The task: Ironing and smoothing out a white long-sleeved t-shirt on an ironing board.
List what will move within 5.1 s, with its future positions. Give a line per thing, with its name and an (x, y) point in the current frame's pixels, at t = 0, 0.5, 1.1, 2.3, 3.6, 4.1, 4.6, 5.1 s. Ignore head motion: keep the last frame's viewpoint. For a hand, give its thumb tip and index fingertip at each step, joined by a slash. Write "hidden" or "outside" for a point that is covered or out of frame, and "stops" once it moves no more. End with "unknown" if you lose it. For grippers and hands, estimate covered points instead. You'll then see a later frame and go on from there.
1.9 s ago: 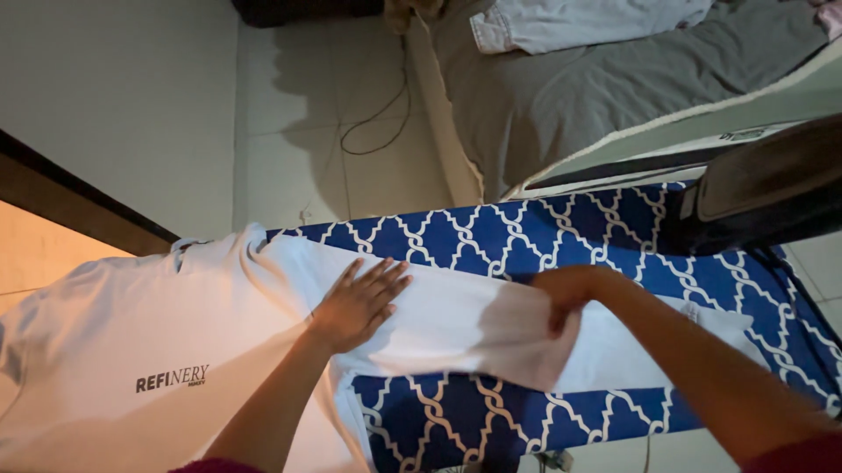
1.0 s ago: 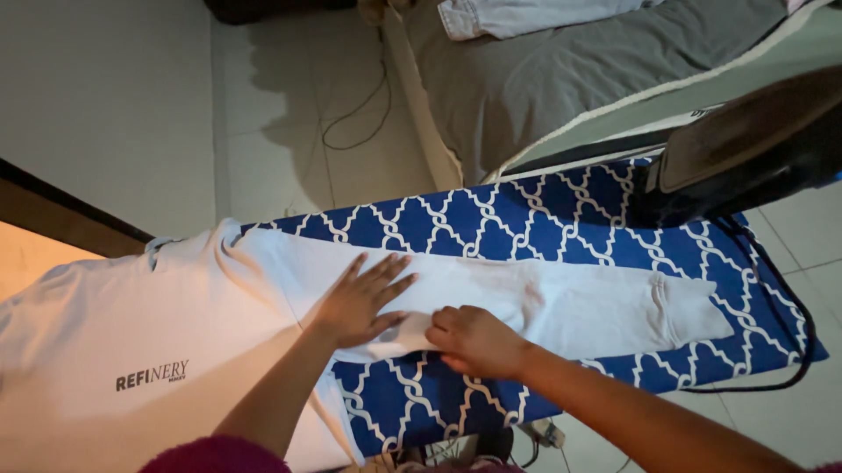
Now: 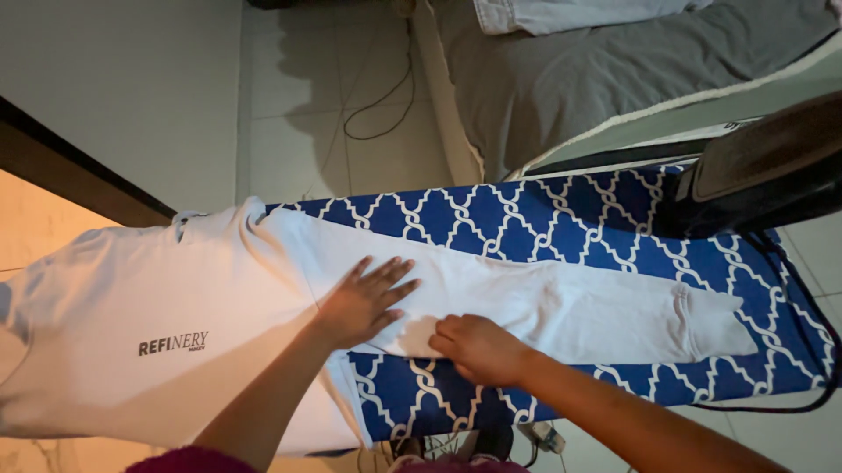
left hand: (400, 312)/(418, 280) (378, 316)/(391, 272) (343, 357)/(357, 343) (422, 253)/(415, 238) (494, 317)/(502, 281) (487, 305)/(497, 271) (485, 307)/(497, 274) (532, 334)/(544, 296)
right hand: (461, 367)/(442, 355) (411, 362)/(413, 356) (409, 351)/(407, 347) (406, 367)/(409, 363) (660, 309)/(702, 289) (681, 305)/(693, 293) (664, 319)/(686, 286) (658, 290)/(680, 285)

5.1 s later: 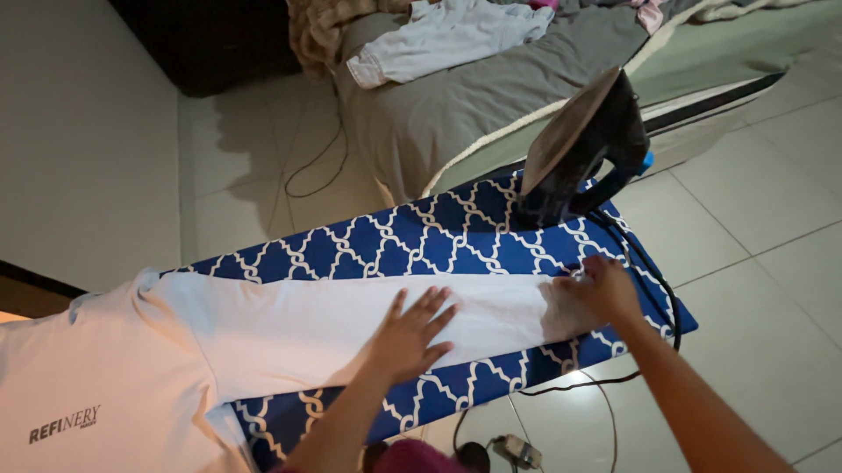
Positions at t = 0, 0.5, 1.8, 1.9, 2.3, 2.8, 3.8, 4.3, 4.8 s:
white long-sleeved shirt with REFINERY print: (184, 361) (190, 347) (180, 348) (187, 348) (193, 347) (203, 355) (182, 344) stops
black iron with blue button: (587, 151) (587, 151) (587, 151) (587, 151) (587, 151) (587, 151) (587, 151) (577, 152) (519, 180)
left hand: (450, 343)/(456, 304) (509, 335)/(519, 294) (445, 336)/(450, 293) (452, 332)/(458, 291) (513, 293)/(521, 275) (544, 286)/(541, 276) (551, 325)/(532, 273) (537, 310)/(522, 263) (431, 299)/(415, 259)
right hand: (564, 277)/(584, 269) (585, 288)/(590, 275) (493, 309)/(501, 270) (512, 317)/(503, 282) (545, 321)/(540, 312) (568, 334)/(555, 323) (597, 194)/(636, 175) (589, 186)/(589, 179) (521, 193)/(542, 194)

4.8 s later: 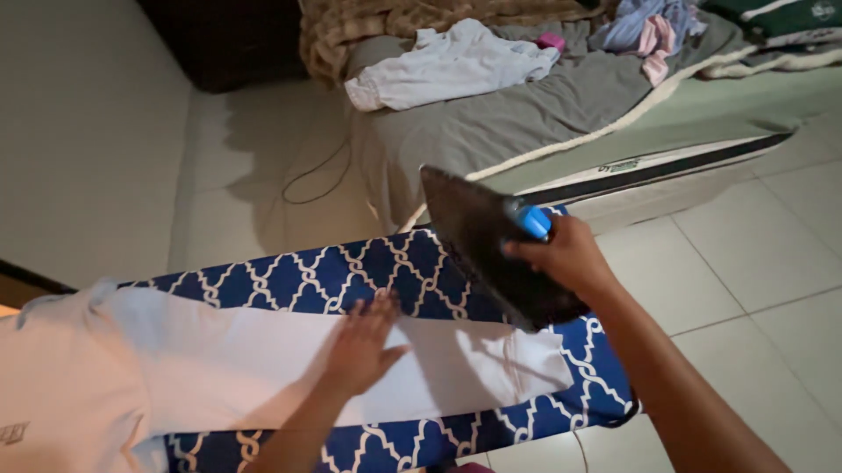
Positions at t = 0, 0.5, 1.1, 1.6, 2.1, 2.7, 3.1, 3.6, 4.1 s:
white long-sleeved shirt with REFINERY print: (121, 378) (121, 378) (151, 380) (148, 388) (144, 383) (154, 387) (153, 387) (153, 380) (138, 383)
black iron with blue button: (503, 250) (457, 327) (398, 337) (271, 337) (208, 323) (176, 309) (186, 318) (185, 313) (236, 343)
left hand: (406, 345)/(394, 300) (319, 340)/(311, 308) (259, 301)/(263, 299) (199, 296)/(200, 286) (182, 296)/(182, 293) (176, 297)/(183, 294) (174, 295)/(175, 291) (169, 292)/(174, 286) (184, 294)/(190, 290)
right hand: (509, 250)/(531, 252) (453, 320)/(476, 305) (393, 338)/(427, 320) (293, 350)/(336, 331) (227, 328)/(277, 315) (165, 302)/(217, 290) (180, 312)/(225, 294) (168, 306)/(218, 290) (248, 338)/(286, 318)

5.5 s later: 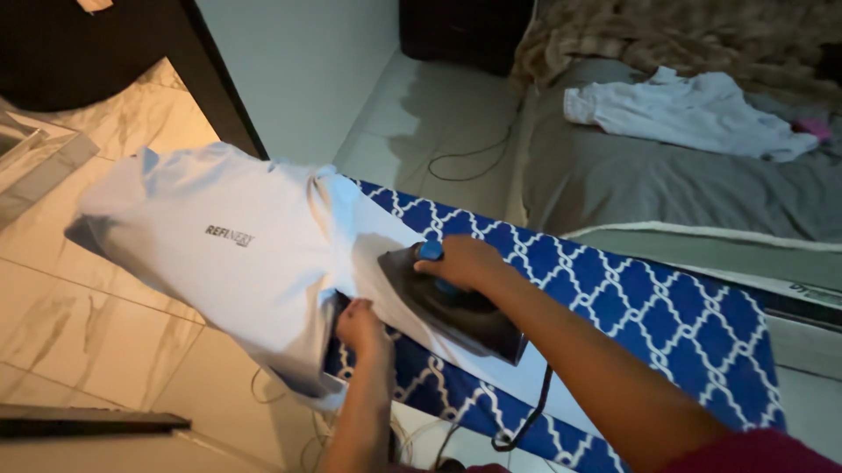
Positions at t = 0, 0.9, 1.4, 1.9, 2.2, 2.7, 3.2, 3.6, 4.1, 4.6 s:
white long-sleeved shirt with REFINERY print: (303, 247) (308, 259) (314, 254) (317, 256) (315, 255) (314, 257) (317, 251) (320, 251) (317, 249) (307, 251)
black iron with blue button: (454, 300) (421, 288) (404, 277) (402, 268) (403, 295) (393, 305) (387, 254) (398, 277) (454, 325) (479, 326)
left hand: (366, 299)/(364, 296) (346, 304)/(336, 307) (352, 303)/(339, 306) (356, 306)/(344, 309) (352, 306)/(342, 307) (348, 316)/(343, 305) (340, 309)/(348, 307) (339, 302)/(353, 301) (348, 292)/(353, 296) (360, 304)/(355, 304)
right hand: (417, 270)/(451, 267) (386, 239)/(398, 255) (367, 227)/(378, 244) (368, 214)/(375, 230) (366, 243)/(376, 261) (361, 247)/(365, 263) (363, 191)/(365, 205) (366, 218)/(369, 233) (422, 295)/(444, 309) (444, 299)/(467, 309)

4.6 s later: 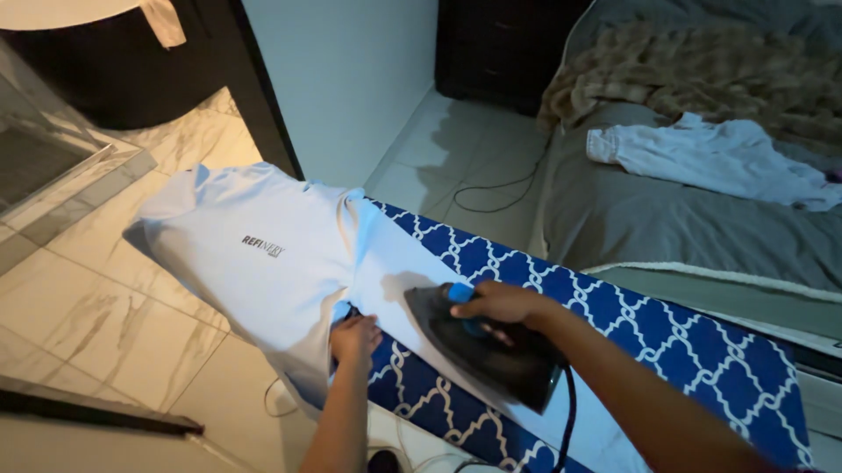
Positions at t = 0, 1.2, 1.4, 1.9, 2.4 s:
black iron with blue button: (487, 342) (466, 335) (504, 362) (594, 377) (502, 348)
right hand: (454, 312)/(476, 324) (433, 321)/(446, 327) (473, 356)/(479, 357) (573, 367)/(568, 364) (473, 331)/(481, 336)

